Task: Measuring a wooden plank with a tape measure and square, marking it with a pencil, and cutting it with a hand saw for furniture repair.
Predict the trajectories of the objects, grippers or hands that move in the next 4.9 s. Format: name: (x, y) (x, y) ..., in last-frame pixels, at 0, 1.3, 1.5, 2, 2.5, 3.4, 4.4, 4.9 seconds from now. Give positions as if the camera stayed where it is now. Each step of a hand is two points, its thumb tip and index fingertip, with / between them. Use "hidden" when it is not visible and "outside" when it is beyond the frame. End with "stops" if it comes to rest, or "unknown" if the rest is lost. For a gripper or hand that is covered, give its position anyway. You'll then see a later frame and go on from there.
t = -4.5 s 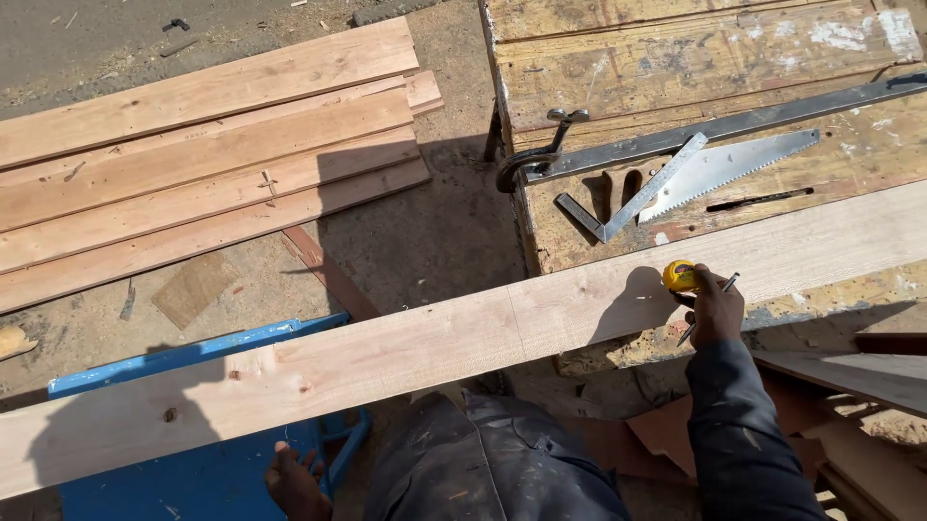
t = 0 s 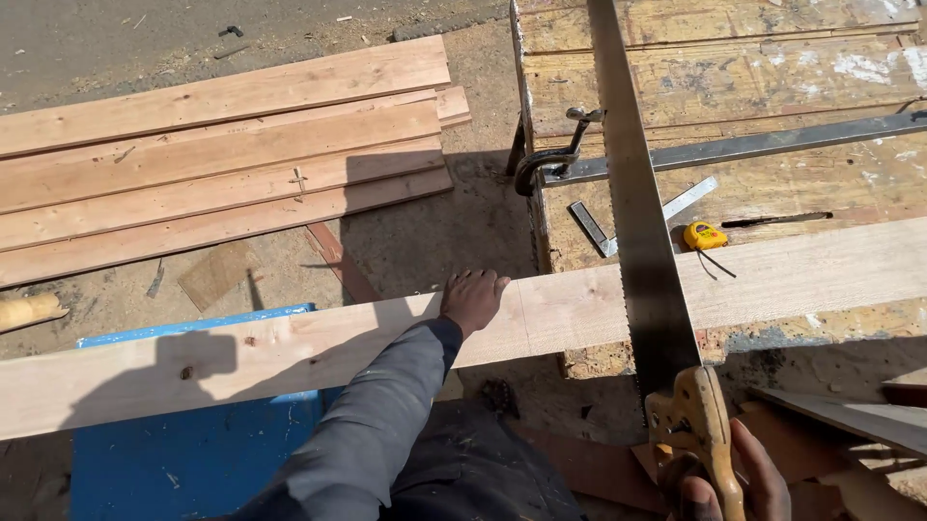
hand saw with wooden handle: (652, 275) (516, 309) (520, 316) (531, 355) (530, 349) (520, 345) (496, 279) hidden
long pale wooden plank: (463, 330) (436, 338) (444, 335) (442, 334) (445, 337) (441, 335) (421, 334) (408, 331)
left hand: (504, 278)/(493, 284) (476, 299)/(481, 309) (479, 297)/(484, 307) (483, 295)/(481, 306) (489, 291)/(484, 309) (481, 294)/(481, 308) (439, 287)/(424, 311) (431, 283)/(418, 309)
right hand: (667, 470)/(695, 411) (535, 409)/(554, 383) (538, 413)/(556, 384) (556, 475)/(576, 444) (560, 451)/(576, 421) (539, 457)/(541, 433) (517, 344)/(531, 318) unknown

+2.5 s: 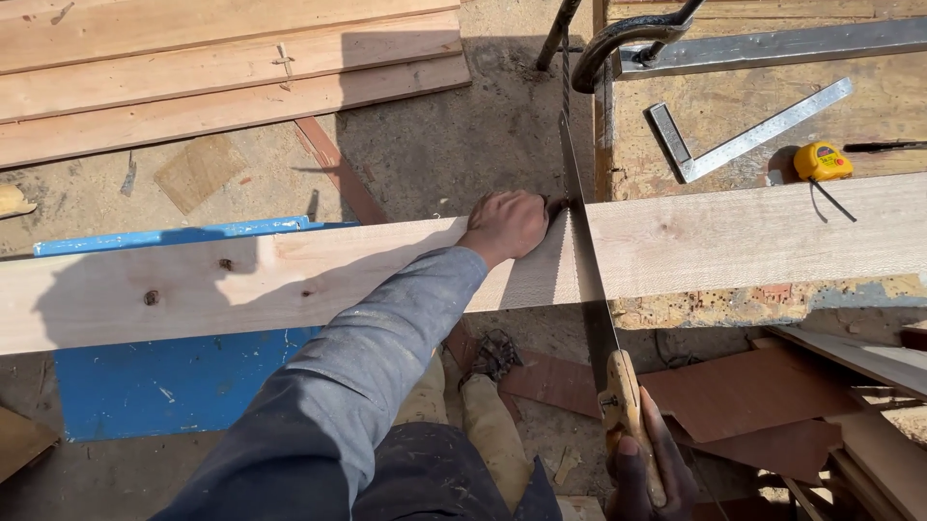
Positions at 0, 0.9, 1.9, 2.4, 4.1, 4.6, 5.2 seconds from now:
hand saw with wooden handle: (594, 297) (585, 292) (559, 198) hidden (563, 203) (559, 180) (558, 180)
long pale wooden plank: (471, 265) (465, 262) (442, 261) (426, 256) (459, 277) (462, 282) (469, 285)
left hand: (532, 210)/(523, 232) (521, 213)/(519, 232) (469, 201)/(446, 231) (460, 196)/(439, 227) (473, 210)/(446, 238) (453, 235)/(452, 235) (463, 226)/(447, 245)
right hand: (632, 436)/(646, 392) (602, 440)/(609, 413) (584, 294)/(603, 256) unknown

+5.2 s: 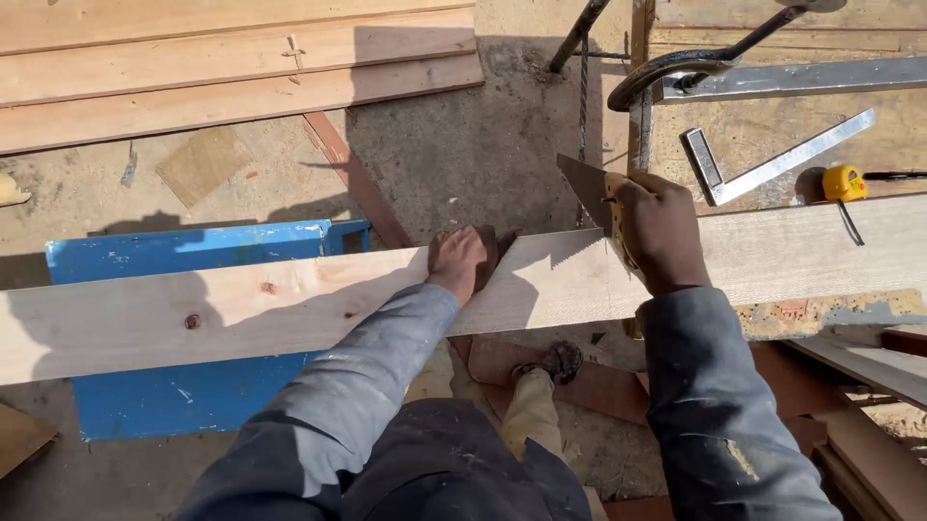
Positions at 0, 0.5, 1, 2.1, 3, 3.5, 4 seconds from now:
hand saw with wooden handle: (603, 200) (606, 215) hidden (658, 397) (620, 196) (623, 210) hidden
long pale wooden plank: (492, 287) (485, 276) (483, 269) (485, 283) (494, 275) (490, 276) (504, 280)
left hand: (487, 230)/(469, 248) (506, 220)/(477, 247) (506, 216)/(475, 235) (506, 226)/(470, 251) (485, 220)/(467, 242) (489, 238)/(468, 255) (508, 231)/(474, 257)
right hand: (617, 189)/(612, 171) (636, 224)/(637, 196) unknown

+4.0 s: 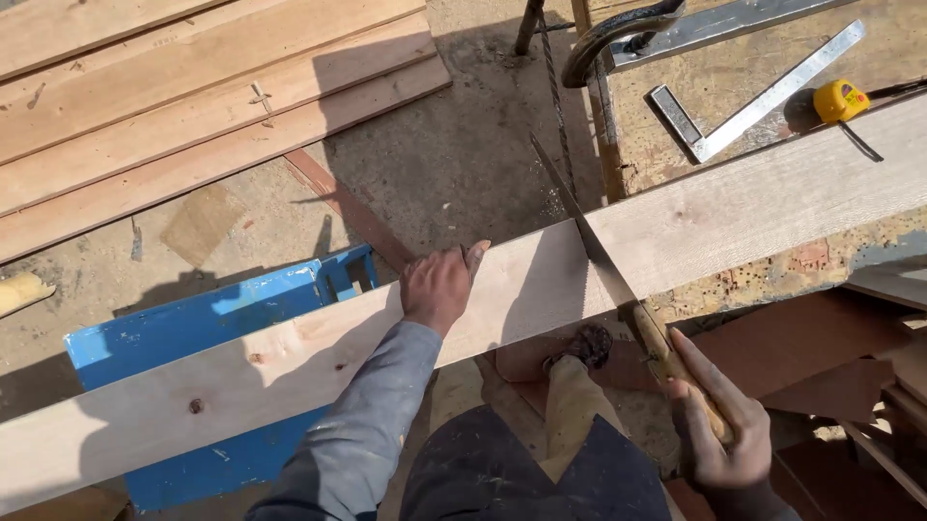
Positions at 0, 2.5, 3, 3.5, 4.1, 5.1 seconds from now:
hand saw with wooden handle: hidden (571, 249) (555, 216) (580, 281) (602, 322) (589, 351)
long pale wooden plank: (485, 301) (469, 308) (467, 290) (472, 334) (455, 371) (430, 380)
left hand: (478, 251)/(452, 282) (470, 238)/(445, 269) (476, 246)/(449, 282) (479, 282)/(451, 297) (468, 293)/(465, 288) (443, 427)/(414, 373)

